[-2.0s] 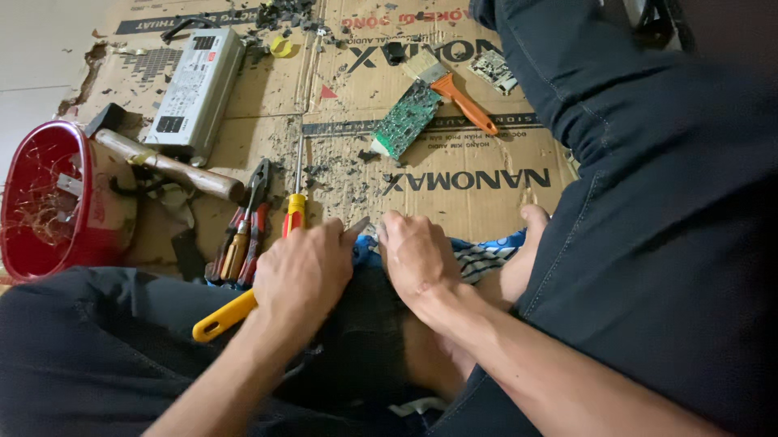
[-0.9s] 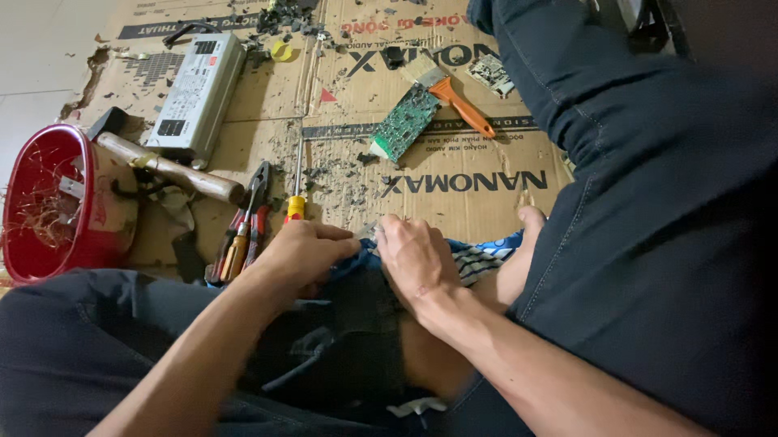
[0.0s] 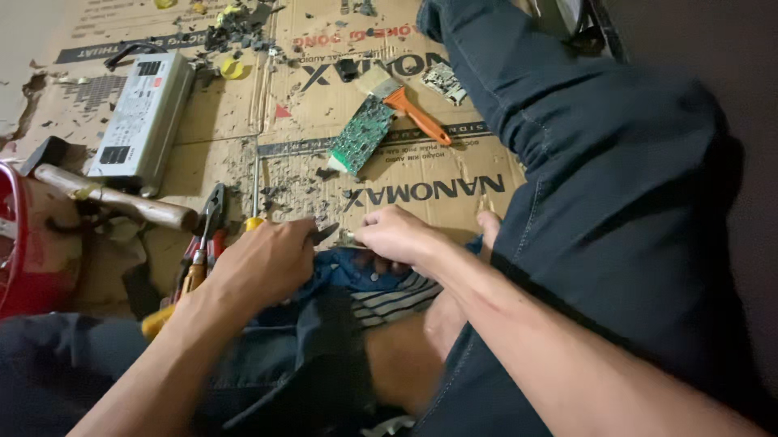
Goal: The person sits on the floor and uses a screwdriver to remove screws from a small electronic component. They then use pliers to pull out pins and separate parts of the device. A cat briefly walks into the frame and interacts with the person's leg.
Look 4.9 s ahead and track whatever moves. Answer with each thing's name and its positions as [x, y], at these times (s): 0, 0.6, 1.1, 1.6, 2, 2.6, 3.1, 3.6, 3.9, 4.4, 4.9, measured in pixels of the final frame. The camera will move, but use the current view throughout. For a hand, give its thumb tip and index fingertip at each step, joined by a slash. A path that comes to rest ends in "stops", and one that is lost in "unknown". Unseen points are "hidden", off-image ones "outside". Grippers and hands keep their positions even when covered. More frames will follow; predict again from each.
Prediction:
yellow utility knife: [201, 301] [219, 291] [233, 295] [217, 290] [211, 288] [238, 272] [163, 288] [198, 286] stops
small silver metal component: [349, 235] [343, 222] [353, 230] [338, 229] [345, 216] [362, 220] [328, 255] [339, 236] stops
blue patterned and striped cloth: [371, 285] [371, 284] [384, 285] [372, 285] [370, 279] [379, 281] [351, 282] stops
left hand: [311, 243]/[306, 251] [330, 249]/[310, 261] [341, 265]/[321, 275] [320, 256]/[314, 266] [312, 250]/[308, 255] [355, 268]/[337, 272] [270, 233]/[258, 245] [316, 242]/[295, 253] [318, 242]/[300, 255] [317, 236]/[299, 253] [316, 245]/[301, 260]
right hand: [357, 242]/[361, 252] [343, 217]/[351, 220] [368, 248]/[362, 227] [340, 234]/[339, 230] [342, 225]/[338, 206] [368, 228]/[369, 212] [339, 258]/[342, 260] [359, 236]/[359, 233] [353, 235]/[361, 238] [350, 235]/[360, 231] [350, 233]/[359, 228]

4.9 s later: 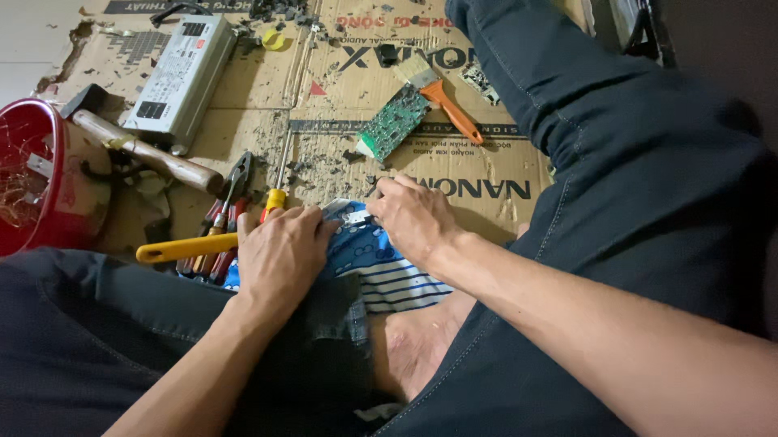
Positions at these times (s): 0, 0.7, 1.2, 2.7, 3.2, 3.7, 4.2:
yellow utility knife: [221, 243] [228, 248] [236, 252] [234, 235] [237, 245] stops
left hand: [336, 222]/[319, 235] [334, 218]/[320, 236] [341, 218]/[326, 233] [343, 208]/[324, 228] [340, 214]/[325, 224] [330, 213]/[316, 225] [341, 214]/[325, 225]
right hand: [368, 216]/[378, 213] [367, 220]/[376, 218] [370, 219]/[379, 230] [381, 217]/[382, 221] [383, 211]/[383, 217] [388, 214]/[382, 220] [378, 214]/[380, 223]

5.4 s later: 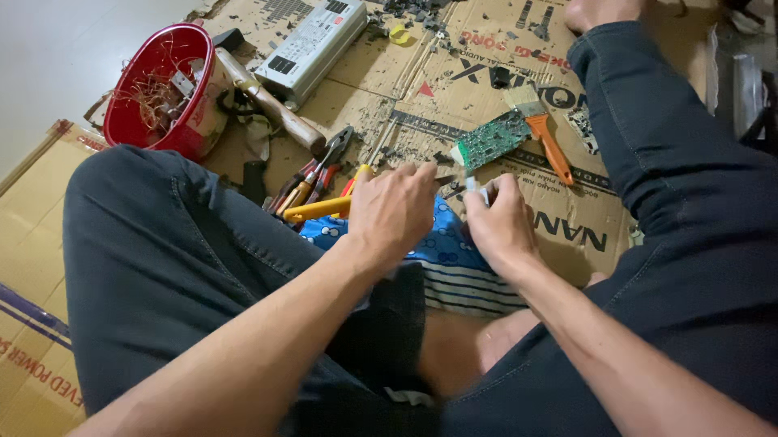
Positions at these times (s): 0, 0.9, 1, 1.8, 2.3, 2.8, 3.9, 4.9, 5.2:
yellow utility knife: [338, 205] [344, 228] [343, 226] [327, 225] [319, 226] [334, 227] [403, 263] [317, 227] [322, 231]
small silver metal component: [477, 191] [471, 205] [472, 218] [465, 218] [455, 219] [452, 220] [452, 202] [449, 214] [447, 220]
left hand: [428, 192]/[427, 190] [435, 212]/[424, 213] [433, 197]/[429, 206] [437, 203]/[415, 209] [425, 198]/[406, 212] [426, 211]/[412, 218] [432, 202]/[441, 216] [432, 204]/[416, 211] [441, 201]/[420, 210]
right hand: [470, 198]/[479, 201] [467, 198]/[467, 211] [465, 198]/[464, 210] [456, 202]/[447, 199] [449, 211]/[440, 204] [447, 231]/[435, 207] [443, 220]/[439, 204] [455, 218]/[447, 234] [457, 218]/[449, 231]

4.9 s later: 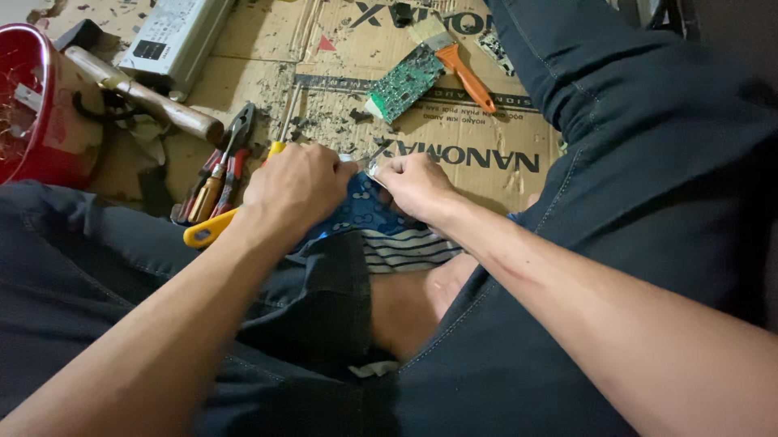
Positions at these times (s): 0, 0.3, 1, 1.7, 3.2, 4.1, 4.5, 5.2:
yellow utility knife: [229, 222] [235, 226] [305, 215] [278, 229] [291, 222] [244, 205] [235, 211] [245, 214]
small silver metal component: [376, 172] [377, 179] [378, 175] [374, 179] [369, 162] [373, 171] [411, 163] [397, 174]
blue patterned and striped cloth: [379, 225] [379, 225] [379, 225] [379, 225] [379, 225] [379, 225] [386, 220] [395, 230]
left hand: [349, 166]/[338, 178] [357, 160]/[342, 176] [362, 170]/[350, 186] [348, 165]/[336, 186] [364, 160]/[344, 170] [338, 171]/[332, 182] [346, 205]/[320, 217] [363, 224]/[346, 220]
right hand: [383, 176]/[379, 194] [385, 175]/[382, 190] [388, 171]/[386, 190] [381, 176]/[383, 199] [357, 172]/[366, 183] [385, 184]/[378, 167] [418, 171]/[419, 163] [405, 176]/[405, 172]

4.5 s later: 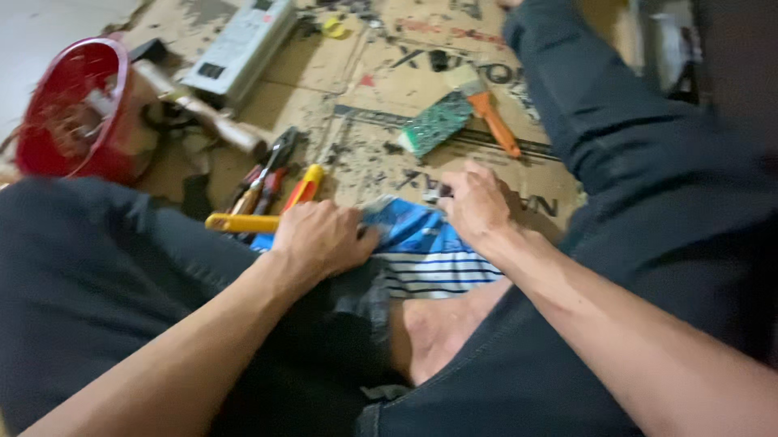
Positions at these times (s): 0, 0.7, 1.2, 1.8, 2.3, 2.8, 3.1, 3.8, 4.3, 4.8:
yellow utility knife: [270, 223] [282, 227] [280, 222] [284, 212] [291, 214] [285, 231] [284, 222] [291, 223] [289, 226] [298, 233]
small silver metal component: [435, 194] [422, 203] [410, 209] [407, 209] [403, 213] [418, 196] [417, 190] [415, 191] [411, 189] [406, 192]
blue patterned and striped cloth: [411, 246] [425, 257] stops
left hand: [373, 228]/[346, 236] [389, 248]/[372, 243] [382, 207]/[365, 219] [369, 205]/[366, 210] [370, 214]/[367, 218] [387, 229]/[370, 239] [393, 218]/[370, 224] [395, 213]/[372, 222] [390, 215]/[372, 221] [399, 222]/[379, 230]
right hand: [441, 202]/[443, 195] [428, 206]/[429, 203] [420, 212]/[411, 212] [406, 210]/[410, 206] [407, 212]/[409, 208] [413, 203]/[439, 175] [418, 199]/[421, 167] [422, 190]/[420, 192] [420, 182]/[423, 190] [409, 194]/[419, 202]

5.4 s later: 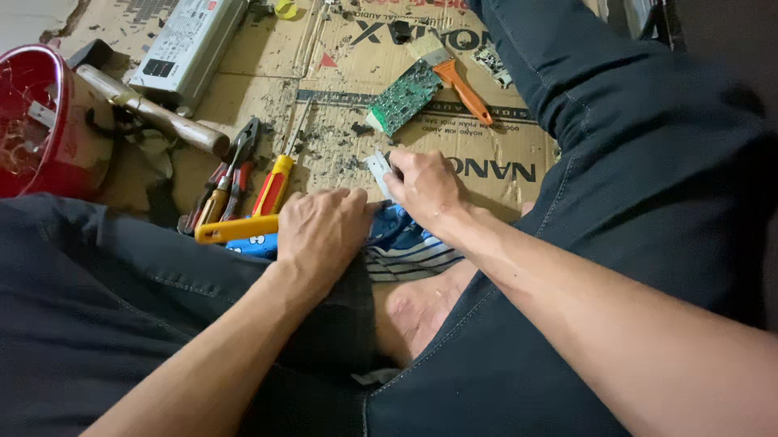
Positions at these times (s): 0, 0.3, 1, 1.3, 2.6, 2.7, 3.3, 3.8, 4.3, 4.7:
yellow utility knife: [267, 225] [270, 227] [271, 222] [266, 224] [257, 222] stops
small silver metal component: [382, 174] [383, 174] [384, 174] [380, 173] [396, 163] [392, 164] [390, 193] [381, 186] [386, 183] [390, 183]
left hand: [369, 206]/[355, 212] [369, 204]/[356, 214] [369, 201]/[353, 212] [368, 202]/[352, 217] [362, 197]/[344, 206] [362, 193]/[343, 205] [362, 192]/[343, 206] [350, 199]/[341, 207] [345, 197]/[337, 208] [363, 178]/[336, 196]
right hand: [382, 175]/[399, 183] [380, 177]/[397, 183] [379, 174]/[397, 181] [380, 172]/[399, 181] [411, 169]/[397, 167] [404, 178]/[395, 168] [406, 194]/[405, 193] [405, 191]/[397, 181] [400, 191]/[403, 180] [396, 188]/[392, 176]

